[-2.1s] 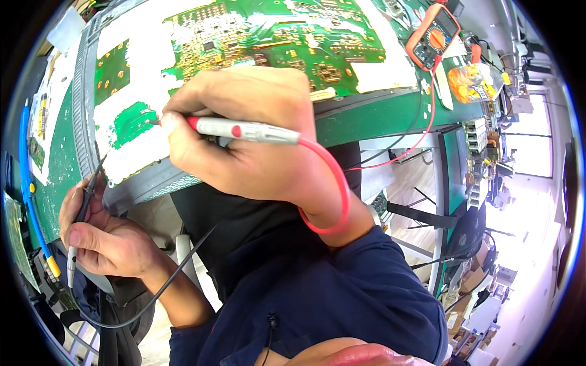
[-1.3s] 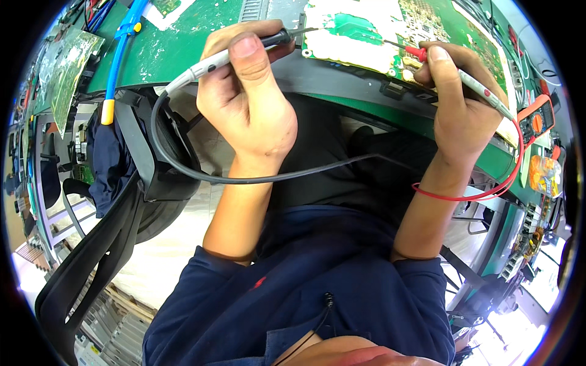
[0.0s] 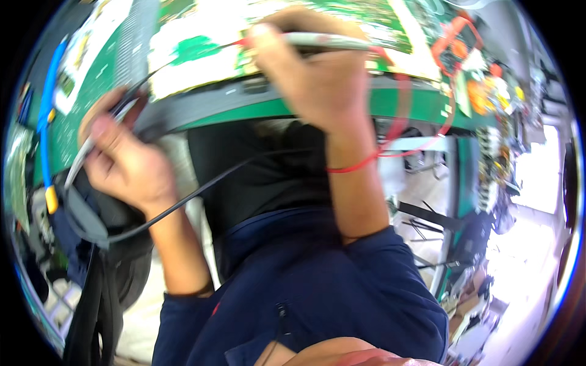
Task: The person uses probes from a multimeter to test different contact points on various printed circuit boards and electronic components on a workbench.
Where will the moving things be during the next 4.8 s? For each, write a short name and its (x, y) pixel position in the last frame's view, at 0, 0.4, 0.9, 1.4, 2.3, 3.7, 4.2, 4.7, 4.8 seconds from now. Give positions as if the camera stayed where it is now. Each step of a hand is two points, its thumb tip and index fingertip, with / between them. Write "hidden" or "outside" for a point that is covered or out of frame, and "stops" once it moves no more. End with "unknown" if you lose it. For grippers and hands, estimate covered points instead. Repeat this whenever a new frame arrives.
red and grey multimeter probe: (307, 39) (304, 41) (311, 26) stops
black and grey multimeter probe: (106, 125) (105, 122) (105, 108) (113, 106) (114, 103) (111, 105) (125, 95) (111, 107) (112, 105)
left hand: (97, 115)/(121, 90) (95, 116)/(118, 88) (104, 94)/(115, 73) (114, 90)/(131, 68) (111, 91)/(130, 71) (106, 95)/(129, 72) (116, 87)/(135, 70) (106, 94)/(128, 73) (109, 92)/(130, 71)
right hand: (263, 32)/(263, 33) (260, 33)/(262, 39) (270, 17)/(268, 21) (273, 18)/(271, 20) (269, 20)/(266, 16) (271, 18)/(268, 17) stops

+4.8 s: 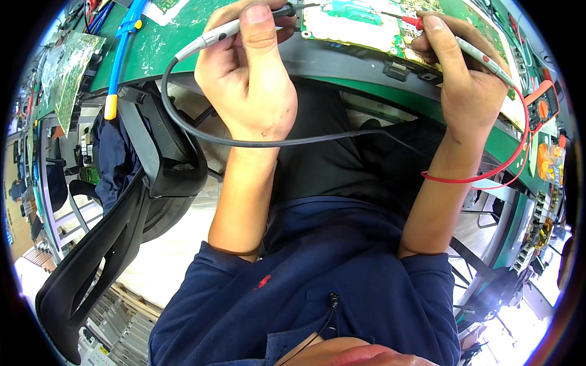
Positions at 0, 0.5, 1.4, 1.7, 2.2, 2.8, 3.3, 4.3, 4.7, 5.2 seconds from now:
black and grey multimeter probe: (245, 23) (244, 25) (247, 24) (246, 23) (244, 21) (241, 18) (243, 13) (231, 18) stops

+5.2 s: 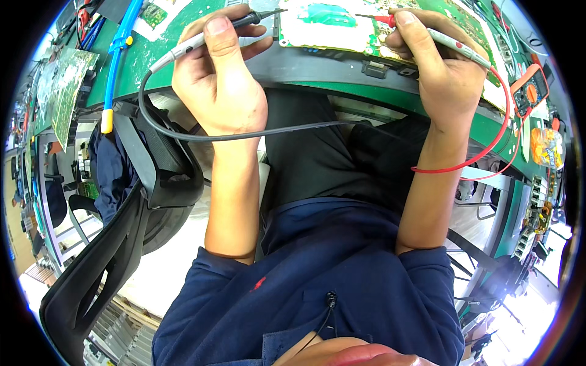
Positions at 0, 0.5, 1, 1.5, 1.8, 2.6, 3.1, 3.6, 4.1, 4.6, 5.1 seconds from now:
red and grey multimeter probe: (430, 34) (430, 33) (431, 34) (432, 35) (433, 35) (426, 30) (421, 29) (413, 29) (464, 42) (418, 105) (404, 100)
black and grey multimeter probe: (214, 34) (212, 34) (217, 32) (221, 31) (223, 31) (208, 29) (209, 27) (215, 32) (205, 44) (387, 100) (373, 110)
left hand: (216, 17)/(235, 11) (213, 18)/(234, 8) (218, 18)/(241, 8) (223, 11)/(246, 10) (229, 12)/(246, 12) (220, 11)/(239, 8) (221, 10)/(240, 8) (225, 12)/(245, 9) (220, 28)/outside (406, 119)/(417, 82) (390, 119)/(390, 78)

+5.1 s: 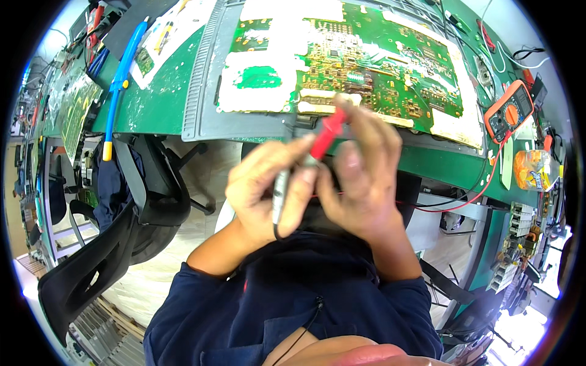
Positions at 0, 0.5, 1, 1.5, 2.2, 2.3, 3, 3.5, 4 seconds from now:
red and grey multimeter probe: (316, 153) (152, 117) (153, 109) (160, 106) (160, 104) (159, 102) (193, 87) (212, 83) (221, 78)
black and grey multimeter probe: (284, 165) (144, 146) (144, 135) (150, 134) (149, 129) (147, 125) (178, 104) (197, 99) (208, 95)
large green circuit board: (357, 62) (345, 58) (356, 53) (359, 55) (346, 15) outside outside outside outside
left hand: (304, 170)/(299, 135) (152, 132)/(144, 100) (149, 120)/(149, 92) (156, 116)/(155, 88) (157, 116)/(155, 92) (157, 113)/(155, 90) (195, 96)/(184, 81) (213, 90)/(201, 75) (225, 88)/(214, 75)
right hand: (328, 157)/(328, 122) (381, 122)/(390, 81) (407, 116)/(396, 73) (418, 112)/(399, 68) (452, 51)/(434, 20) (452, 19)/outside unknown

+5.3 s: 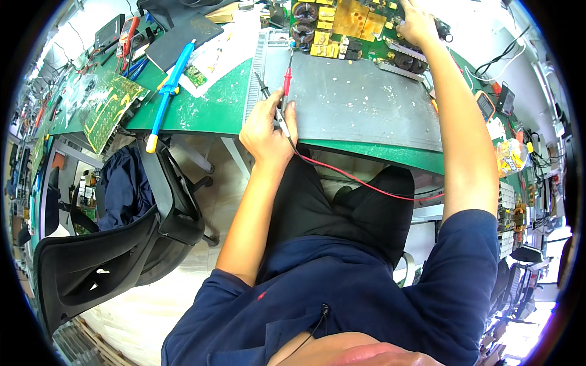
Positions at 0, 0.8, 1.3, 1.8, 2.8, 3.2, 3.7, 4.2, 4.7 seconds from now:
right hand: (408, 23)/outside (402, 21)/outside (414, 12)/(405, 4) (425, 19)/(429, 15) (449, 44)/(433, 18) (448, 41)/(436, 21) (451, 45)/(443, 25) (449, 42)/(447, 27) (452, 46)/(449, 27)

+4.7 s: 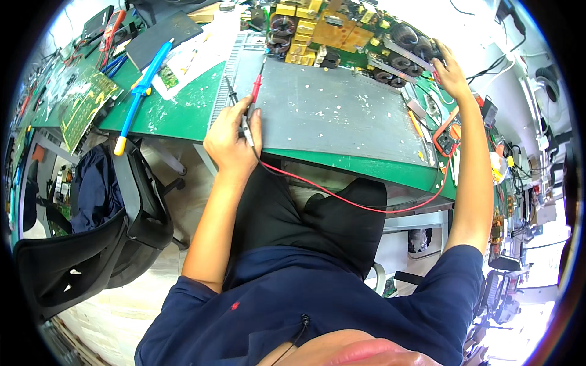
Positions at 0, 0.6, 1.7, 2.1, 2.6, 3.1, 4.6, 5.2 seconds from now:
red and grey multimeter probe: (253, 103) (252, 103) (243, 103) (236, 101) (213, 100) (215, 103) (263, 125) (232, 114)
black and grey multimeter probe: (241, 112) (241, 113) (231, 112) (223, 110) (201, 115) (200, 120) (249, 131) (220, 122)
large green circuit board: (350, 35) (351, 35) (354, 36) (356, 43) (348, 70) (339, 89) (332, 107) (324, 102)
left hand: (254, 112)/(249, 99) (257, 110)/(251, 98) (250, 110)/(238, 98) (241, 105)/(229, 95) (220, 104)/(207, 94) (223, 110)/(207, 96) (268, 131)/(252, 113) (236, 119)/(219, 105)
right hand: (435, 57)/(435, 38) (437, 57)/(435, 38) (441, 66)/(443, 48) (444, 81)/(448, 63) (434, 115)/(444, 97) (414, 148)/(422, 128) (403, 156)/(413, 135) (381, 151)/(383, 118)

